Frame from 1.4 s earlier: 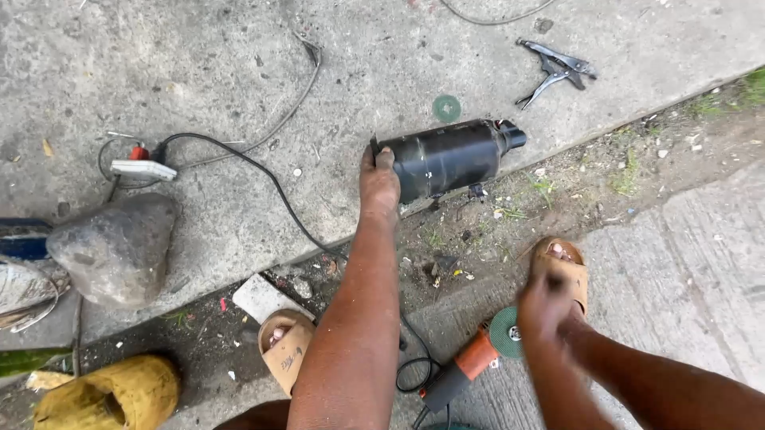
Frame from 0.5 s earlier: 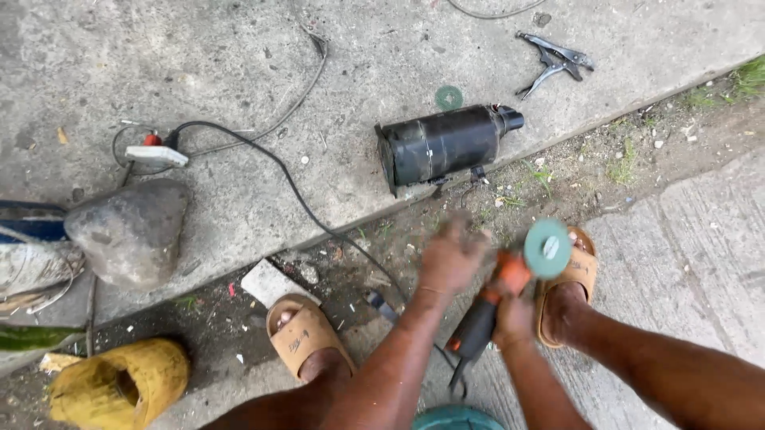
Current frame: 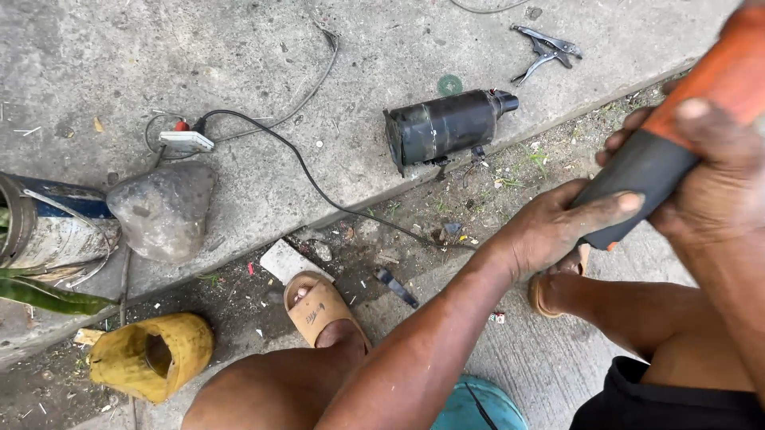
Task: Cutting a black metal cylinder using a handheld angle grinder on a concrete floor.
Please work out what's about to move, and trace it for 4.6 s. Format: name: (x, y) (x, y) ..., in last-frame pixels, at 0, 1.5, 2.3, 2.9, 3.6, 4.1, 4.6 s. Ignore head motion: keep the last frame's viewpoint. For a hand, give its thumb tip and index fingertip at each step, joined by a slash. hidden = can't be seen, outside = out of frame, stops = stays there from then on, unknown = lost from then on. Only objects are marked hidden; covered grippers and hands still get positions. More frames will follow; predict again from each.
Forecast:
orange and black angle grinder with green disc: (687, 119) (492, 194) (481, 178) (480, 174) (481, 176) (482, 172) (477, 164)
left hand: (632, 200)/(613, 220) (397, 119)/(393, 123) stops
right hand: (680, 113)/(664, 99) (465, 195)/(495, 184) (456, 177)/(485, 168) (455, 173)/(485, 163) (457, 177)/(485, 170) (459, 172)/(488, 163) (456, 161)/(484, 156)

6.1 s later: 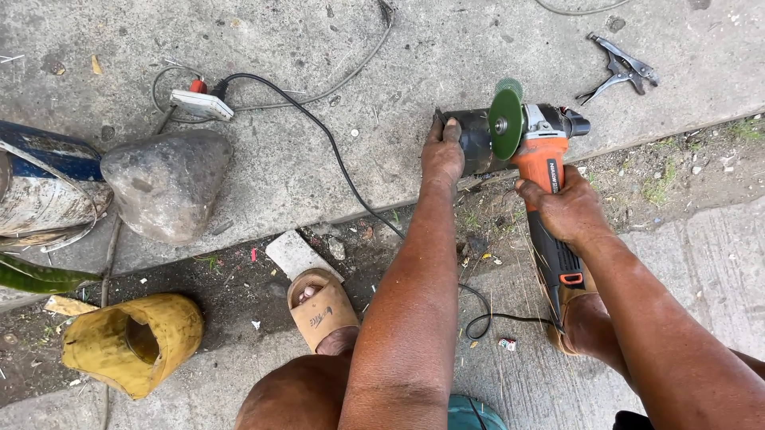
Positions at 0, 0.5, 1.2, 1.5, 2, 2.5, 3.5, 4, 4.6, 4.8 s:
black metal cylinder: (506, 137) (503, 138) (517, 151) (523, 154) (524, 165) (531, 172) (551, 130) (528, 140) (535, 139) (535, 138)
orange and black angle grinder with green disc: (547, 193) (563, 197) (638, 209) (641, 171) (632, 147) (635, 163) (687, 115) (657, 133) (589, 258) (581, 254)
left hand: (458, 121)/(446, 122) (465, 123)/(453, 118) (472, 138)/(441, 124) (479, 151)/(447, 131) (481, 182)/(453, 155) (490, 162)/(430, 143) (495, 119)/(461, 101) (466, 125)/(452, 118) (478, 117)/(461, 116) (476, 117)/(459, 115)
right hand: (515, 184)/(543, 182) (531, 186)/(561, 185) (640, 193)/(641, 196) (654, 154)/(632, 164) (649, 131)/(617, 139) (651, 150)/(626, 149) (716, 104)/(662, 104) (677, 119)/(639, 123) (558, 249)/(597, 228) (553, 243)/(594, 225)

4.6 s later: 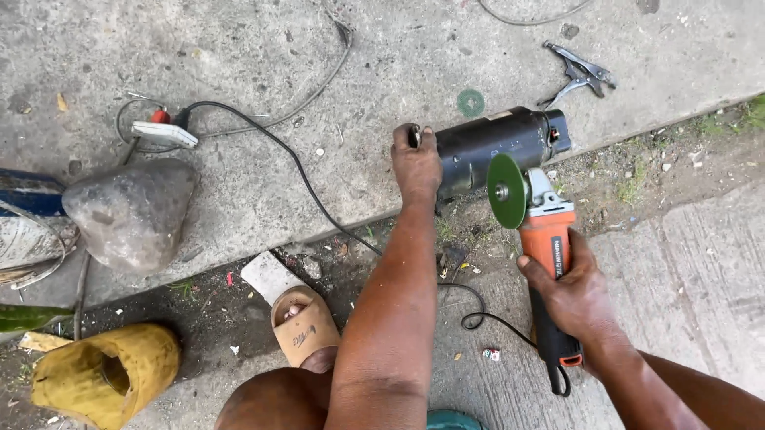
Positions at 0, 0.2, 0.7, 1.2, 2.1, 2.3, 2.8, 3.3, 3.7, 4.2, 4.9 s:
orange and black angle grinder with green disc: (550, 265) (544, 261) (538, 258) (539, 249) (544, 243) (543, 237) (550, 239) (543, 253) (549, 247) (550, 249) (545, 252)
right hand: (517, 258)/(557, 235) (514, 251)/(556, 231) (508, 254)/(544, 225) (508, 244)/(547, 215) (519, 240)/(539, 226) (519, 233)/(541, 218) (525, 238)/(550, 219) (519, 250)/(540, 234) (525, 244)/(548, 224) (527, 247)/(550, 232) (523, 250)/(544, 232)

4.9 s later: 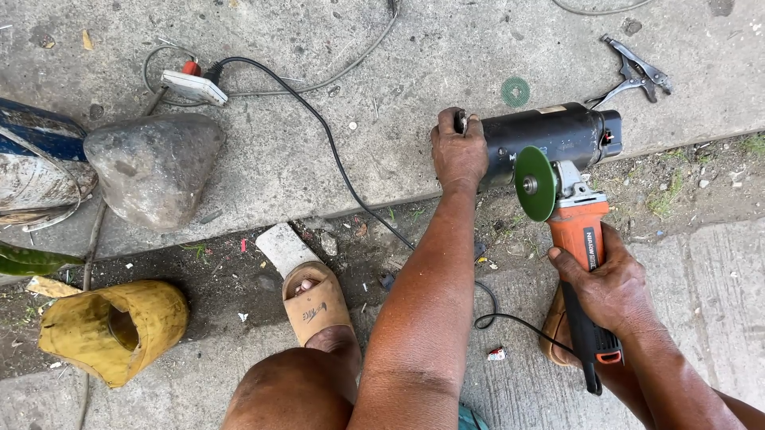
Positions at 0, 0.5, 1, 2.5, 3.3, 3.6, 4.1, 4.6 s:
orange and black angle grinder with green disc: (581, 257) (580, 254) (582, 249) (581, 249) (583, 239) stops
left hand: (473, 118)/(458, 111) (473, 118)/(458, 112) (472, 119)/(458, 112) (473, 119)/(458, 112) (473, 121)/(460, 115) (472, 123)/(459, 114) (473, 129)/(461, 120) (474, 136)/(463, 125)
right hand: (558, 252)/(580, 236) (556, 248)/(578, 235) (556, 244)/(580, 231) (556, 243)/(581, 233) stops

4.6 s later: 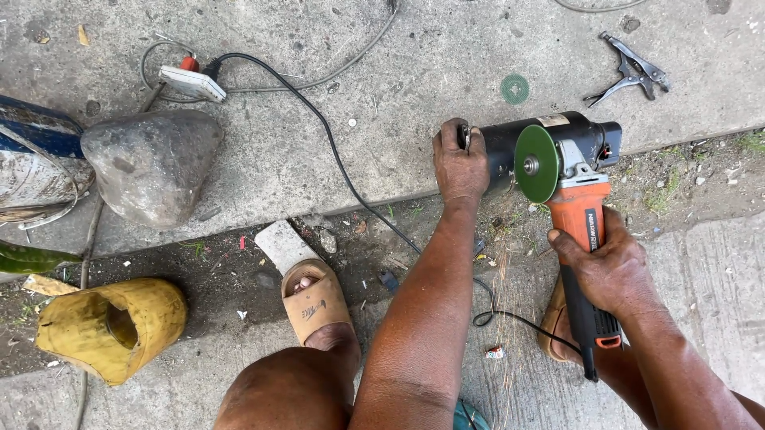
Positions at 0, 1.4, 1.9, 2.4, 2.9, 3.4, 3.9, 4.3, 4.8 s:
black metal cylinder: (541, 149) (540, 147) (541, 146) (541, 147) (541, 147) (537, 157) (532, 182) (534, 174) (536, 170)
orange and black angle grinder with green disc: (581, 239) (581, 239) (581, 239) (580, 238) (579, 239) (593, 265) (590, 298) (576, 290) (569, 283)
left hand: (473, 134)/(462, 123) (472, 130)/(462, 122) (473, 130)/(460, 121) (473, 132)/(461, 121) (473, 130)/(460, 120) (472, 144)/(462, 133) (470, 174)/(470, 170) (470, 165)/(469, 161) (469, 161)/(468, 156)
right hand: (556, 235)/(581, 224) (555, 235)/(581, 230) (554, 235)/(581, 227) (553, 235)/(582, 227) (553, 236)/(580, 229) (569, 261)/(592, 245) (568, 291)/(596, 264) (553, 285)/(577, 257) (547, 279)/(583, 255)

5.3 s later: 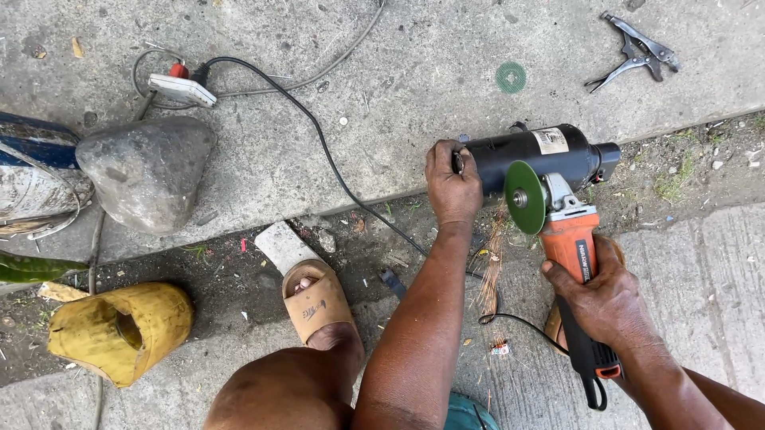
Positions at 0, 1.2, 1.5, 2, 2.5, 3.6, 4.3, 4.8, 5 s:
black metal cylinder: (532, 161) (532, 162) (531, 161) (532, 161) (533, 161) (533, 157) (534, 159) (538, 112) (541, 116)
orange and black angle grinder with green disc: (574, 268) (576, 253) (574, 263) (574, 258) (573, 259) (586, 273) (657, 164) (675, 147) (621, 213)
left hand: (463, 155)/(463, 148) (464, 155)/(464, 150) (463, 155)/(463, 151) (464, 154)/(463, 149) (464, 155)/(463, 150) (463, 151)/(463, 146) (461, 156)/(459, 153) (468, 134)/(467, 128) (470, 129)/(478, 120)
right hand: (549, 265)/(575, 245) (551, 251)/(576, 233) (550, 262)/(576, 242) (550, 256)/(572, 240) (549, 255)/(574, 239) (562, 273)/(577, 251) (683, 154)/(635, 155) (687, 128)/(688, 118) (623, 204)/(621, 200)

